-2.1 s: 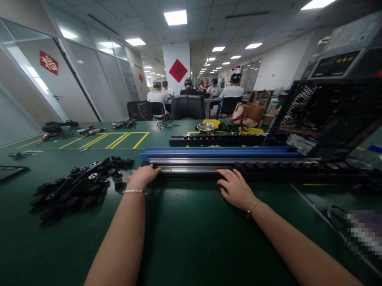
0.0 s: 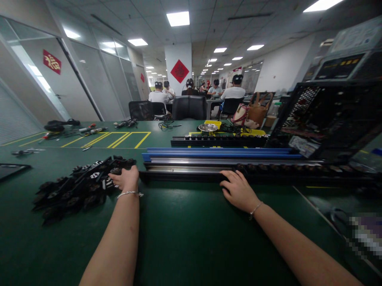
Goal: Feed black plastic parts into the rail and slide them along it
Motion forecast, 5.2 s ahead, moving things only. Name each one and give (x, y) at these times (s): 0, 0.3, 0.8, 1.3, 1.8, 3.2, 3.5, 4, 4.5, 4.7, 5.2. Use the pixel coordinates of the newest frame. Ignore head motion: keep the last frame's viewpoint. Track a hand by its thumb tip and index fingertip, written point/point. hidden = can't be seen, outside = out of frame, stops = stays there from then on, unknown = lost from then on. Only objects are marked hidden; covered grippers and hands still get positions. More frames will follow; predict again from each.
small black plastic part: (128, 167) (128, 167) (130, 176) stops
small black plastic part: (241, 167) (241, 167) (241, 167) (237, 167) (230, 167) (224, 168) (221, 168) (220, 167) (219, 168) (215, 168) (212, 168)
left hand: (134, 165)/(127, 170) (132, 167)/(126, 168) (193, 167)/(190, 157) (204, 180)/(202, 169) (203, 181)/(202, 170) (202, 182)/(202, 170) (202, 182)/(202, 167) (202, 182)/(202, 166) (202, 183)/(203, 165) (202, 183)/(204, 165) (202, 183)/(206, 165)
right hand: (224, 188)/(221, 188) (224, 188)/(221, 188) (228, 184)/(221, 174) (234, 179)/(231, 170) (232, 182)/(227, 167) (231, 184)/(227, 168) (229, 184)/(223, 169) (232, 180)/(222, 169) (229, 180)/(221, 169) (226, 183)/(218, 169) (222, 184)/(215, 169)

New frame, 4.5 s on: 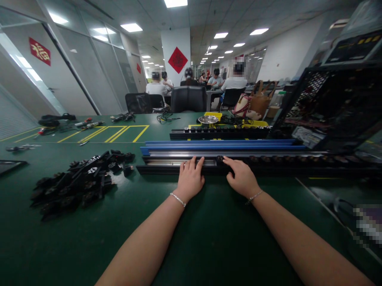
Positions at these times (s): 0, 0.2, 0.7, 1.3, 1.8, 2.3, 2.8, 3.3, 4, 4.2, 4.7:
small black plastic part: (220, 160) (216, 160) (213, 160) (210, 161) (207, 160) (205, 161) (203, 161) (203, 161) (197, 160) (195, 160) (193, 160)
left hand: (202, 176)/(203, 158) (202, 176)/(205, 158) (202, 176)/(207, 158) (202, 176)/(207, 158) (205, 176)/(210, 157) (207, 176)/(213, 157) (207, 175)/(211, 157) (205, 175)/(210, 160) (202, 174)/(203, 159) (201, 174)/(201, 159) (199, 174)/(198, 159)
right hand: (231, 173)/(222, 161) (227, 175)/(219, 162) (223, 177)/(216, 162) (220, 180)/(211, 162) (218, 180)/(210, 162) (218, 177)/(208, 165) (215, 177)/(206, 163) (221, 177)/(212, 164) (224, 174)/(217, 163) stops

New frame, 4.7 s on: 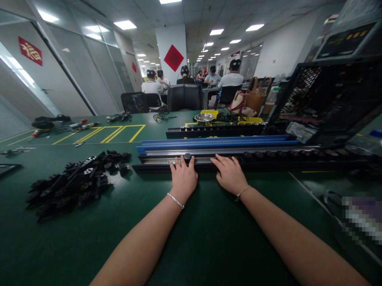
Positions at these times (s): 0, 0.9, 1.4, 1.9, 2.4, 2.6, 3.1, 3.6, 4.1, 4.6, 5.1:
small black plastic part: (187, 157) (180, 158) (175, 158) (170, 158) (169, 158) (168, 157) (162, 157) (160, 158) (157, 157) (153, 158) (147, 158)
left hand: (194, 171)/(193, 156) (191, 172)/(185, 156) (192, 168)/(180, 156) (187, 162)/(175, 154) (184, 161)/(176, 154) (182, 160)/(176, 154) (170, 159)/(171, 153) (163, 158)/(154, 150) (160, 158)/(153, 153) (157, 158)/(149, 153) (151, 158)/(143, 154)

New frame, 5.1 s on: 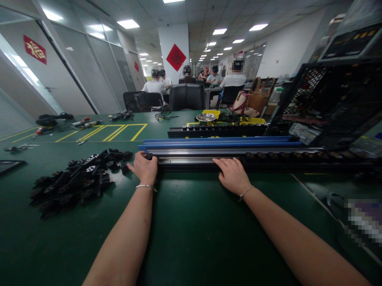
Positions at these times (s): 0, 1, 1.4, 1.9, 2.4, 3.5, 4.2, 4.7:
small black plastic part: (149, 156) (136, 157) (132, 156) (114, 161) (107, 163) hidden hidden hidden
small black plastic part: hidden hidden hidden (245, 157) (245, 157) (236, 158) stops
left hand: (153, 157)/(145, 153) (140, 158)/(133, 154) (138, 158)/(129, 154) (119, 161)/(112, 160) (115, 168)/(109, 163) (207, 170)/(204, 156) stops
right hand: (221, 171)/(213, 160) (221, 172)/(213, 160) (221, 172)/(213, 160) (222, 171)/(213, 160) (222, 172)/(213, 160) (235, 161)/(233, 154) (235, 161)/(234, 152) (235, 161)/(235, 151)

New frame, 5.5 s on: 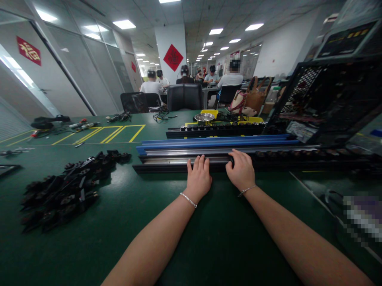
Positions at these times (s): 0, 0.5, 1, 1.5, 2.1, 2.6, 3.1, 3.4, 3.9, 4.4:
small black plastic part: (230, 159) (230, 158) (228, 159) (226, 160) (224, 160) (225, 158) (217, 158) (216, 157) (214, 158) (209, 158)
left hand: (209, 174)/(209, 159) (209, 174)/(209, 159) (209, 174)/(209, 159) (209, 174)/(209, 159) (209, 174)/(209, 159) (209, 174)/(209, 159) (209, 174)/(209, 159) (209, 175)/(209, 158) (209, 175)/(211, 157) (209, 176)/(218, 158)
right hand: (230, 162)/(228, 154) (231, 162)/(227, 154) (228, 163)/(225, 155) (226, 165)/(222, 157) (223, 167)/(217, 159) (229, 165)/(227, 155) (227, 167)/(221, 156) (226, 168)/(219, 155) (223, 168)/(217, 156) (221, 170)/(213, 156)

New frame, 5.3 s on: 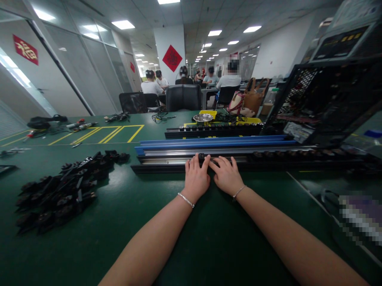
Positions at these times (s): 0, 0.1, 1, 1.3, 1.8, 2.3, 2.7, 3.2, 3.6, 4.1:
small black plastic part: (202, 158) (201, 158) (201, 158) (197, 158) (193, 158) (192, 158) (187, 158) stops
left hand: (206, 175)/(209, 156) (205, 175)/(208, 156) (204, 175)/(207, 159) (201, 173)/(203, 159) (195, 171)/(198, 160) (194, 171)/(198, 160) (191, 168)/(192, 160) (190, 168)/(190, 160) (192, 168)/(191, 161) (190, 171)/(190, 162)
right hand: (216, 173)/(207, 161) (216, 173)/(207, 162) (218, 170)/(207, 165) (218, 170)/(207, 165) (219, 172)/(207, 165) (219, 171)/(207, 165) (219, 171)/(207, 164) (219, 172)/(207, 165) (196, 183)/(190, 175) (176, 208)/(164, 194)

